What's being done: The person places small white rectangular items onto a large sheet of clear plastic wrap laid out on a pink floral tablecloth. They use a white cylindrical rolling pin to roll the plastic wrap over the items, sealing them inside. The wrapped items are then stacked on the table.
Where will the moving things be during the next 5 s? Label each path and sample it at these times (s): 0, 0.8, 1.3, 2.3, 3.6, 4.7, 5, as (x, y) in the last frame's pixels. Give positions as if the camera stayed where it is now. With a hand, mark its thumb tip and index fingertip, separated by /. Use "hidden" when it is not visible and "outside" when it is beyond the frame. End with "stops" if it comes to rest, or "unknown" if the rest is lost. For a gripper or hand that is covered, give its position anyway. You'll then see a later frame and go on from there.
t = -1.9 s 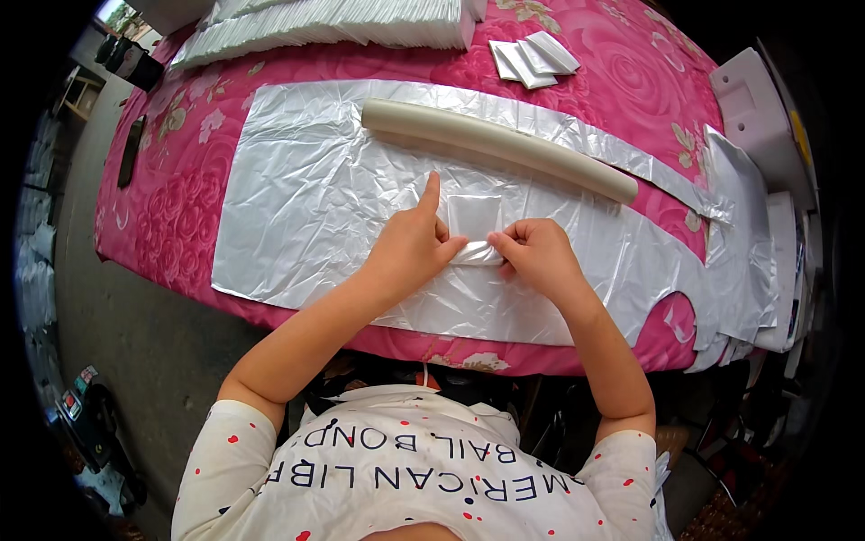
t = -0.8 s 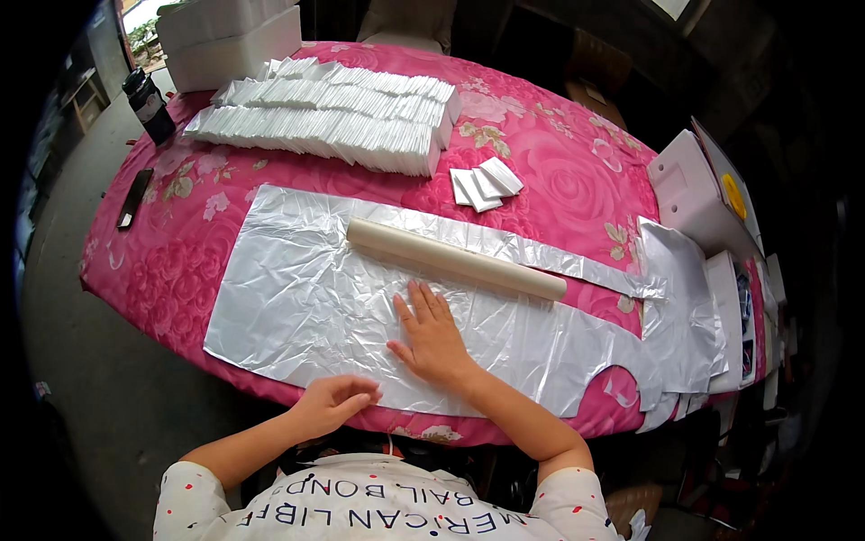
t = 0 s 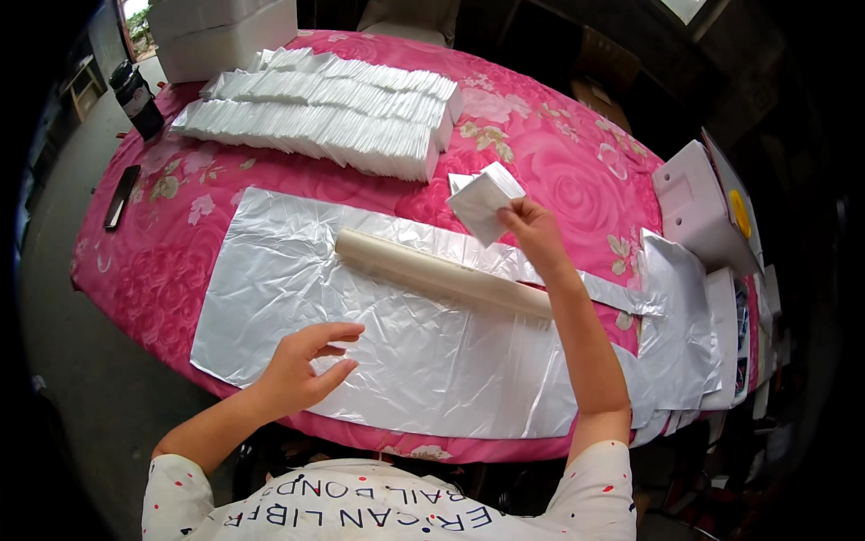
white cylindrical rolling pin: (453, 276) (453, 276) (453, 276) (459, 366) (524, 392) (524, 392) (508, 389)
thin white plastic bag: (481, 208) (500, 187) (479, 190) stops
small pile of folded white bags: (495, 177) (495, 177) (468, 197) (461, 193) stops
thin white plastic bag: (378, 318) (378, 318) (378, 318) (378, 318) (448, 345) (445, 335) (407, 322)
left hand: (355, 365)/(362, 326) (462, 223)/(440, 203) (478, 216)/(463, 199) (446, 415)/(457, 355) (522, 384)/(519, 373) (430, 361)/(432, 358) (259, 312)/(262, 305)
right hand: (495, 217)/(492, 213) (509, 187)/(502, 176) (489, 200)/(492, 202) (470, 420)/(485, 376) (489, 404)/(500, 400) (662, 387)/(665, 384) (468, 461)/(486, 453)

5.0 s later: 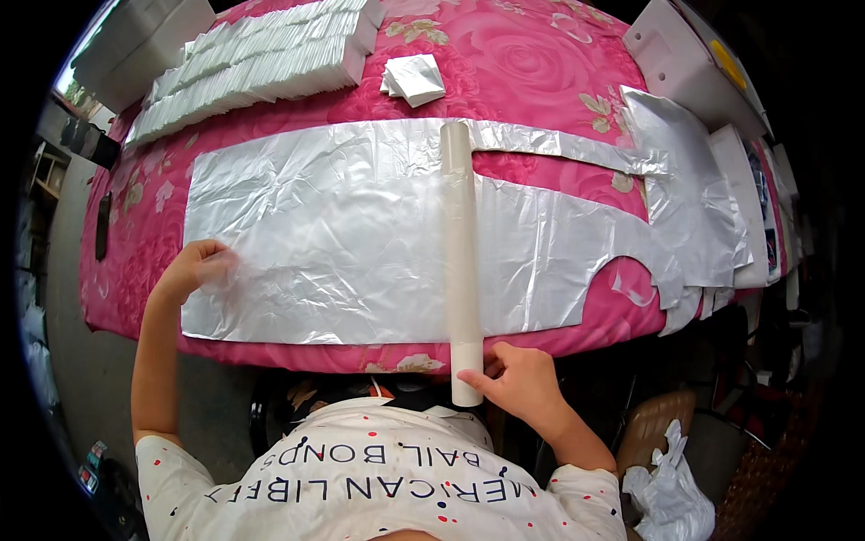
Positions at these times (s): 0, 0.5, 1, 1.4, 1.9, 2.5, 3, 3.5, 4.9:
white cylindrical rolling pin: (462, 260) (462, 257) (462, 253) (462, 253) (462, 253) (462, 253) (377, 248) (247, 268) (332, 319)
thin white plastic bag: (385, 233) (372, 227) (381, 222) (384, 224) (362, 218) (322, 225) (333, 216) (239, 241) (343, 280)
left hand: (229, 263)/(233, 256) (436, 276)/(443, 227) (442, 278)/(443, 229) (442, 281)/(443, 230) (451, 276)/(449, 229) (405, 149)/(432, 150) (255, 167)/(292, 153) (177, 353)/(190, 328) (299, 383)/(324, 387)
right hand: (468, 369)/(492, 358) (454, 376)/(472, 374) (475, 146)/(457, 167) (652, 152)/(645, 138) (256, 213)/(249, 196) (465, 265)/(464, 223) (336, 315)/(318, 262) (237, 290)/(218, 258) (416, 155)/(415, 157)

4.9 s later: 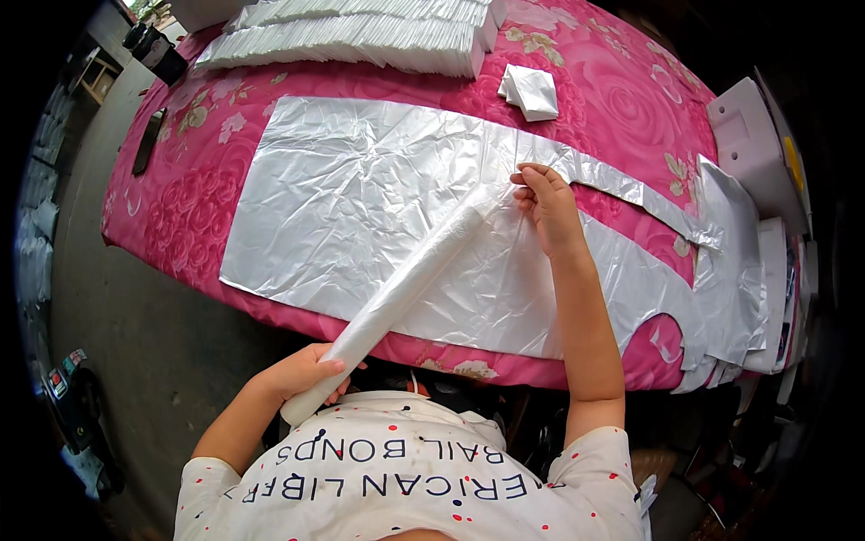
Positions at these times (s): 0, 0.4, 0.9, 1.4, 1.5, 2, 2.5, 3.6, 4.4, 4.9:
white cylindrical rolling pin: (392, 304) (385, 310) (344, 368) (449, 280) (452, 270) (442, 274) (587, 213) (485, 167) stops
thin white plastic bag: (422, 270) (414, 276) (530, 233) (470, 234) (472, 233) (465, 231) (465, 247) (456, 268) (465, 236) (462, 225)
left hand: (347, 363)/(362, 369) (345, 369)/(361, 370) (289, 416)/(304, 403) (406, 306)/(424, 278) (414, 334)/(436, 307) (436, 387)/(456, 327) (422, 390)/(463, 341) (416, 364)/(445, 340) (451, 318)/(454, 258) (444, 298)/(452, 248)
right hand: (521, 168)/(515, 169) (477, 202)/(480, 212) (610, 172)/(607, 180) (530, 157)/(530, 165) (527, 157)/(526, 165) (478, 254)/(487, 207) (587, 258)/(605, 228) (465, 339)/(442, 310) (473, 259)/(478, 276) (474, 276)/(468, 235)

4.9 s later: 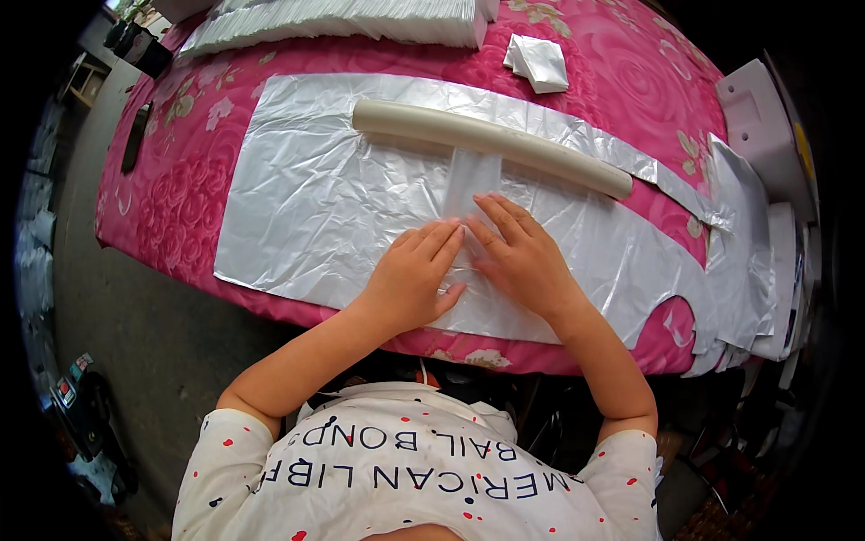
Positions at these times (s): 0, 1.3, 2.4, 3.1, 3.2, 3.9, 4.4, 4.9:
white cylindrical rolling pin: (495, 141) (495, 141) (495, 141) (495, 141) (495, 141) (504, 224) (547, 257) (551, 256)
thin white plastic bag: (472, 206) (465, 240) (368, 326) (560, 75) (556, 73) (574, 76) stops
thin white plastic bag: (389, 200) (389, 200) (389, 200) (389, 200) (389, 200) (389, 200) (515, 215) (533, 224)
left hand: (452, 282)/(460, 229) (457, 267)/(444, 192) (355, 351)/(360, 343) unknown
right hand: (483, 258)/(477, 215) (478, 248)/(484, 260) (347, 360)/(334, 324) (568, 82)/(574, 85) (568, 90)/(573, 89) (577, 292)/(590, 257) (697, 305)/(703, 302) (680, 272)/(682, 274)

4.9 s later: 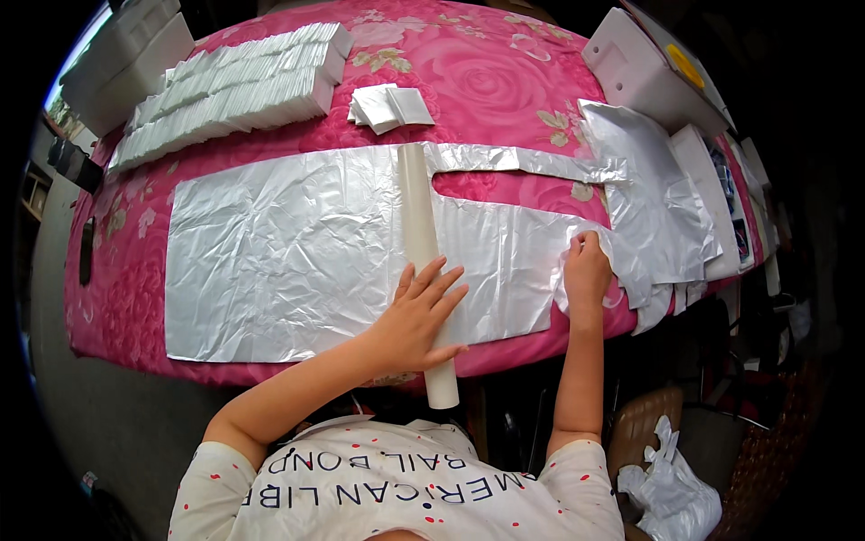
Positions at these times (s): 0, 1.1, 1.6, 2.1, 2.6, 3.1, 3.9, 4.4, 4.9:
white cylindrical rolling pin: (424, 270) (418, 271) (418, 271) (418, 271) (418, 271) (418, 271) (384, 275) (225, 292) (188, 306)
thin white plastic bag: (378, 248) (342, 240) (352, 260) (327, 240) (313, 226) (317, 247) (294, 258) (204, 278) (186, 265)
left hand: (460, 348)/(465, 290) (366, 281)/(365, 283) (171, 269)/(171, 258) (395, 296)/(395, 248) (396, 300)/(398, 252) (401, 299)/(401, 250) (304, 308)/(282, 247) (168, 389)/(170, 354) (220, 386)/(179, 356)
right hand: (580, 238)/(585, 239) (613, 257)/(626, 238) (464, 322)/(464, 302) (444, 190)/(432, 167) (627, 149)/(632, 167) (191, 293)/(194, 262) (369, 334)/(348, 280) (241, 317)/(218, 286) (165, 292)/(162, 237)

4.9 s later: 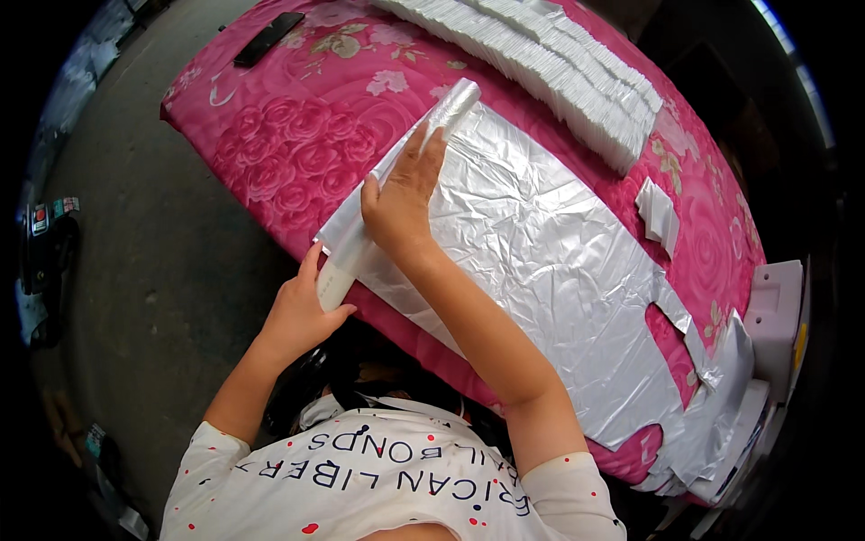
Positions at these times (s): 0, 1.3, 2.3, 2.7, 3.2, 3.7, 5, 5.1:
white cylindrical rolling pin: (381, 210) (472, 336) (509, 380) (556, 323) (548, 331) (616, 333) (613, 261) (613, 261)
thin white plastic bag: (399, 162) (521, 325) (562, 308) (575, 297) (562, 297) (546, 318) (545, 337) (547, 339)
left hand: (353, 311)/(322, 243) (413, 392)/(411, 379) (428, 370)/(449, 337) (491, 392)/(536, 365) (495, 429)/(526, 376) (472, 406)/(524, 374) (507, 373)/(545, 338) (523, 356)/(547, 320)
right hand: (367, 174)/(420, 125) (597, 285)/(587, 287) (657, 289)/(650, 291) (631, 261)/(625, 263) (556, 356)/(569, 327) (618, 370)/(636, 348) (543, 366)/(547, 348) (553, 355)/(553, 342)

